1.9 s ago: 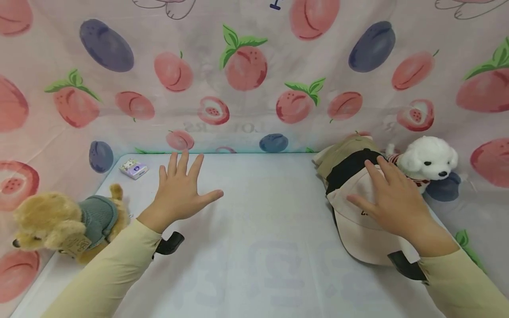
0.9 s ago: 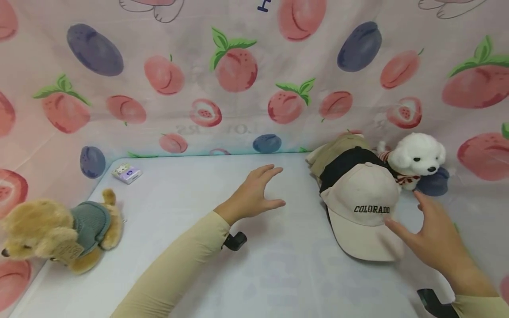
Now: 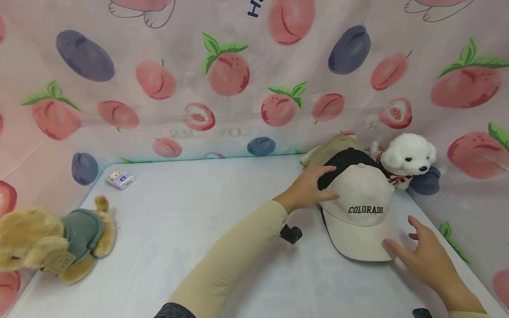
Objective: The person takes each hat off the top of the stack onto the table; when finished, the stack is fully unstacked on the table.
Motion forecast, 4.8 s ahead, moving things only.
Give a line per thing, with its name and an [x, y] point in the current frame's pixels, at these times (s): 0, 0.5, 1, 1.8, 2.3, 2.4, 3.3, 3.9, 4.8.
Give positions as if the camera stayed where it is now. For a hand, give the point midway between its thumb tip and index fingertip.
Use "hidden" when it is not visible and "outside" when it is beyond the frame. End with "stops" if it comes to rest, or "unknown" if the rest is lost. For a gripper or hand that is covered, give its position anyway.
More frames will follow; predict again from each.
cream COLORADO baseball cap: [358, 209] [358, 209] [359, 210] [359, 214] [359, 216] [359, 217] [339, 208] [308, 204] [253, 198]
left hand: [339, 181] [352, 180] [352, 180] [357, 186] [355, 188] [354, 188] [328, 177] [292, 174] [241, 164]
right hand: [398, 226] [394, 230] [388, 230] [386, 233] [387, 234] [387, 234] [371, 226] [343, 220] [290, 217]

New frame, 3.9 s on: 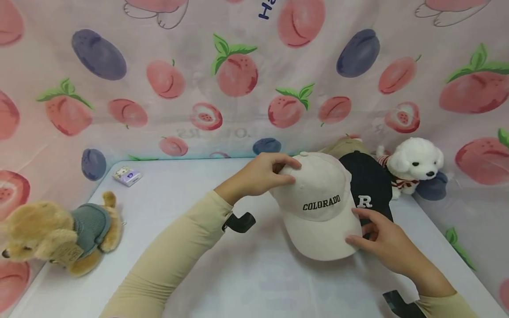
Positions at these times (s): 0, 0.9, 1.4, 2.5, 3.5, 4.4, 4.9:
cream COLORADO baseball cap: [317, 204] [262, 197] [240, 191] [207, 185] [189, 176] [187, 173] [185, 172]
left hand: [299, 175] [247, 164] [224, 160] [192, 154] [176, 146] stops
right hand: [349, 222] [295, 217] [270, 212] [230, 204] [209, 195] [205, 192] [202, 193]

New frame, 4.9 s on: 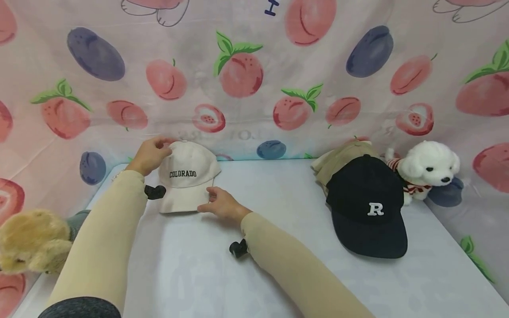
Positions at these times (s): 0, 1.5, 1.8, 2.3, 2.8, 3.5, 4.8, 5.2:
left hand: [175, 146] [268, 166] [284, 170] [303, 176] [318, 180] [326, 183] [346, 184] [349, 185]
right hand: [204, 198] [295, 201] [314, 202] [337, 202] [360, 202] [387, 206] [397, 224] [395, 227]

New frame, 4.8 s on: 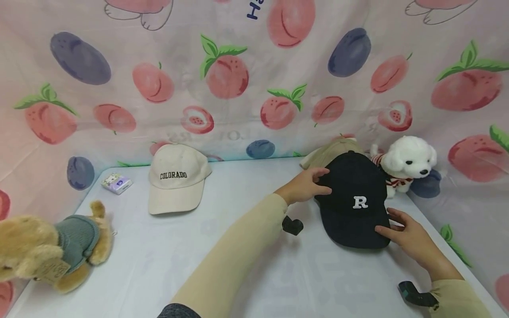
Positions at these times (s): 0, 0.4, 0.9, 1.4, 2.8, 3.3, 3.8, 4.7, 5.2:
navy baseball cap with white R: [354, 199] [355, 200] [355, 200] [356, 203] [325, 201] [304, 198] [281, 193] [256, 183] [247, 176]
left hand: [331, 180] [334, 181] [332, 180] [340, 182] [308, 169] [285, 165] [260, 162] [234, 153] [224, 147]
right hand: [381, 216] [379, 219] [379, 219] [379, 220] [355, 212] [331, 207] [310, 203] [283, 194] [272, 187]

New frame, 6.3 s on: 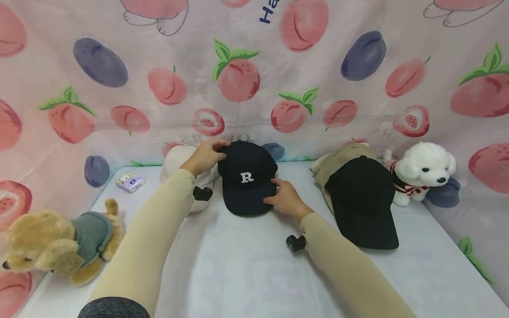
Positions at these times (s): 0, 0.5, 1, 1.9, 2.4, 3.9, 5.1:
navy baseball cap with white R: [247, 178] [246, 176] [241, 177] [232, 176] stops
left hand: [230, 150] [230, 149] [227, 149] [217, 149] [212, 148] [290, 166] [329, 178]
right hand: [269, 188] [265, 189] [260, 190] [249, 190] [246, 189] [326, 202] [387, 217]

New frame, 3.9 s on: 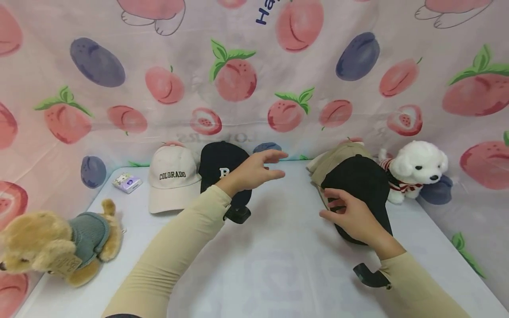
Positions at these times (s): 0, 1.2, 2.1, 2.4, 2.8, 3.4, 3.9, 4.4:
plain black baseball cap: [360, 195] [360, 195] [361, 199] [363, 201] [365, 203] [359, 201] [351, 201] [333, 203]
left hand: [287, 164] [325, 176] [343, 177] [347, 177] [356, 181] [342, 179] [334, 176] [315, 176]
right hand: [322, 200] [382, 215] [383, 220] [385, 221] [386, 220] [383, 214] [378, 210] [361, 210]

